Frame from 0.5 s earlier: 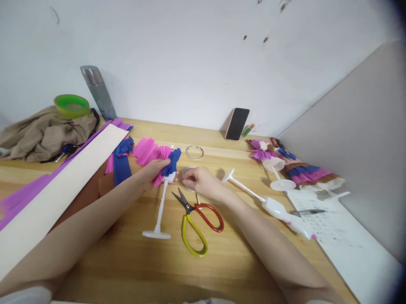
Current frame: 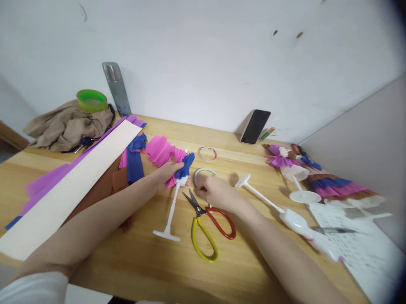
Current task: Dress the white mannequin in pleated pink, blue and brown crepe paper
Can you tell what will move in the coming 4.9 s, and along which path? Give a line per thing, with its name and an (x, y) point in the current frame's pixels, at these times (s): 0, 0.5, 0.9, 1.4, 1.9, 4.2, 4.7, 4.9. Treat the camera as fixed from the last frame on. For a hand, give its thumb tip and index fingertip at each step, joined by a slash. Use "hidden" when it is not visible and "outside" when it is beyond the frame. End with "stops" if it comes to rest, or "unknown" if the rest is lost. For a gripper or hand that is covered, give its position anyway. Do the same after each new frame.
white mannequin with pink and blue paper dress: (180, 179) (181, 178) (181, 178) (180, 178) (180, 178) (149, 135) (131, 123) (133, 124)
left hand: (184, 165)/(189, 170) (185, 164)/(189, 170) (185, 165)/(189, 170) (183, 165)/(189, 170) (184, 164)/(189, 169) (146, 111)/(164, 120) (122, 95)/(147, 105) (122, 95)/(145, 105)
right hand: (202, 190)/(202, 198) (201, 181)/(200, 186) (205, 184)/(205, 189) (200, 182)/(201, 188) (201, 184)/(202, 190) unknown

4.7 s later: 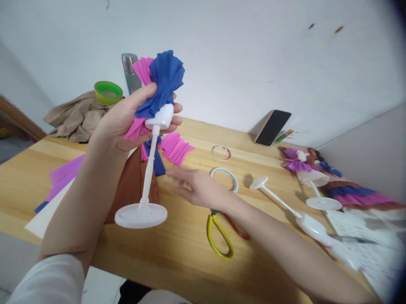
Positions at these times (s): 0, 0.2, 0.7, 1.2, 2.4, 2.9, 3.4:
white mannequin with pink and blue paper dress: (159, 117) (160, 117) (154, 112) (147, 107) (150, 110) (194, 150) (184, 142)
pleated pink crepe paper: (176, 148) (176, 148) (179, 154) (194, 152) (156, 148) stops
pleated blue crepe paper: (156, 138) (156, 138) (156, 138) (156, 138) (187, 127) hidden hidden
left hand: (155, 87)/(177, 98) (154, 87)/(174, 98) (146, 84)/(171, 93) (137, 74)/(165, 84) (142, 81)/(169, 89) (196, 126)/(212, 133) (188, 119)/(201, 124)
right hand: (174, 193)/(162, 178) (173, 183)/(170, 167) (183, 162)/(190, 167) (208, 151)/(208, 146) (193, 129)/(194, 125) unknown

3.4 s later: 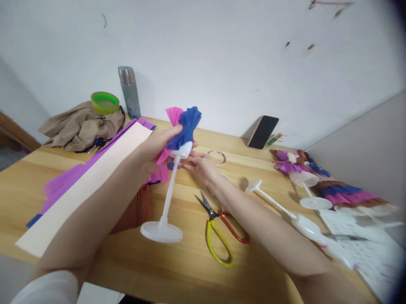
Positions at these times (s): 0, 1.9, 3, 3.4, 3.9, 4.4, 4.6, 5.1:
white mannequin with pink and blue paper dress: (180, 149) (174, 165) (183, 163) (184, 166) (186, 168) stops
pleated blue crepe paper: hidden (203, 193) (188, 179) stops
folded pink and blue paper strip: hidden hidden (187, 182) (185, 186) (206, 178) (209, 169) stops
left hand: (182, 128)/(195, 132) (177, 154)/(185, 157) (187, 145)/(197, 150) (188, 148)/(198, 153) (190, 150)/(202, 156) (190, 151)/(202, 156) (190, 150)/(201, 155) (191, 150)/(202, 159)
right hand: (184, 153)/(183, 156) (212, 201)/(213, 208) (199, 218)/(193, 220) (201, 204)/(189, 200) (209, 188)/(201, 181) (212, 184)/(204, 174) (211, 188)/(198, 178) (202, 186)/(188, 181)

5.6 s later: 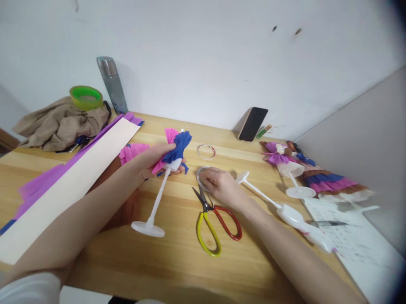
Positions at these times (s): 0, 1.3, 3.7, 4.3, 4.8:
white mannequin with pink and blue paper dress: (171, 164) (176, 172) (187, 184) stops
left hand: (176, 146)/(186, 155) (183, 152)/(191, 160) (192, 166)/(198, 168) stops
right hand: (204, 179)/(196, 179) (201, 181)/(198, 183) (190, 166)/(198, 179) (197, 163)/(204, 176) (194, 161)/(201, 179)

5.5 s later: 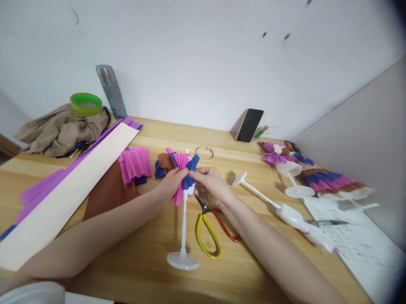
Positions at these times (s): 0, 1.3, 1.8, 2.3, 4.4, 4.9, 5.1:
left hand: (189, 170)/(196, 171) (186, 161)/(199, 171) (183, 157)/(193, 170) (181, 177)/(178, 183) (167, 165)/(161, 170) (164, 160)/(159, 167) (162, 157)/(155, 163)
right hand: (185, 171)/(192, 181) (188, 171)/(201, 179) (189, 170)/(202, 178) unknown

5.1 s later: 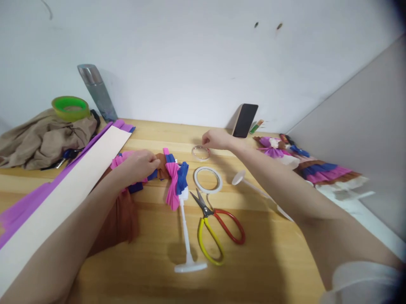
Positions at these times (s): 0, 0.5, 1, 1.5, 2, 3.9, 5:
pleated brown crepe paper: (162, 166) (162, 166) (162, 166) (162, 166) (161, 169) (196, 144) (186, 148)
left hand: (156, 162)/(149, 169) (156, 162)/(153, 167) (155, 163)/(153, 166) (155, 155)/(151, 162) (159, 159)/(155, 163) unknown
right hand: (205, 146)/(204, 147) (202, 151)/(201, 153) (200, 151)/(197, 153) (189, 154)/(188, 159) (187, 157)/(186, 161) (194, 146)/(195, 136) (195, 147)/(195, 139)

